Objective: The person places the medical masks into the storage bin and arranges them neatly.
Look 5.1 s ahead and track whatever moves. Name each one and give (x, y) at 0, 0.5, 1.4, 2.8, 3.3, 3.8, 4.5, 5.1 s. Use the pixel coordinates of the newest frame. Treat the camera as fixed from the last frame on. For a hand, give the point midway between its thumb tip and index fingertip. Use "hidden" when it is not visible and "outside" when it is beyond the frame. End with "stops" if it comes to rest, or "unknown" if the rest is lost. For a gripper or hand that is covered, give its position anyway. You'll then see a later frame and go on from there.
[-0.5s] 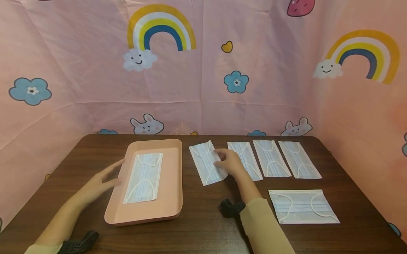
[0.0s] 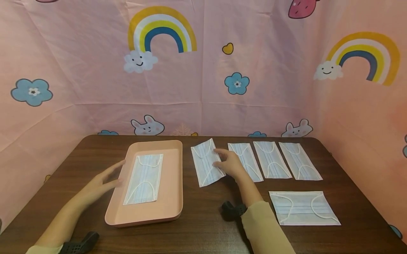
light blue medical mask: (208, 162) (207, 155) (196, 148) (155, 165) (146, 169) (144, 176) (143, 180) (144, 182)
right hand: (207, 156) (206, 150) (197, 144) (157, 159) (148, 162) (145, 166) (146, 173) (146, 178)

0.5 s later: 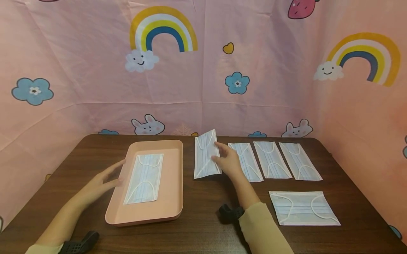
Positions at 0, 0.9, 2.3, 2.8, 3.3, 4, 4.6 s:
light blue medical mask: (207, 155) (196, 148) (155, 165) (147, 168) (144, 175) (143, 179) (144, 181)
right hand: (206, 149) (198, 144) (157, 158) (148, 161) (145, 166) (146, 172) (147, 177)

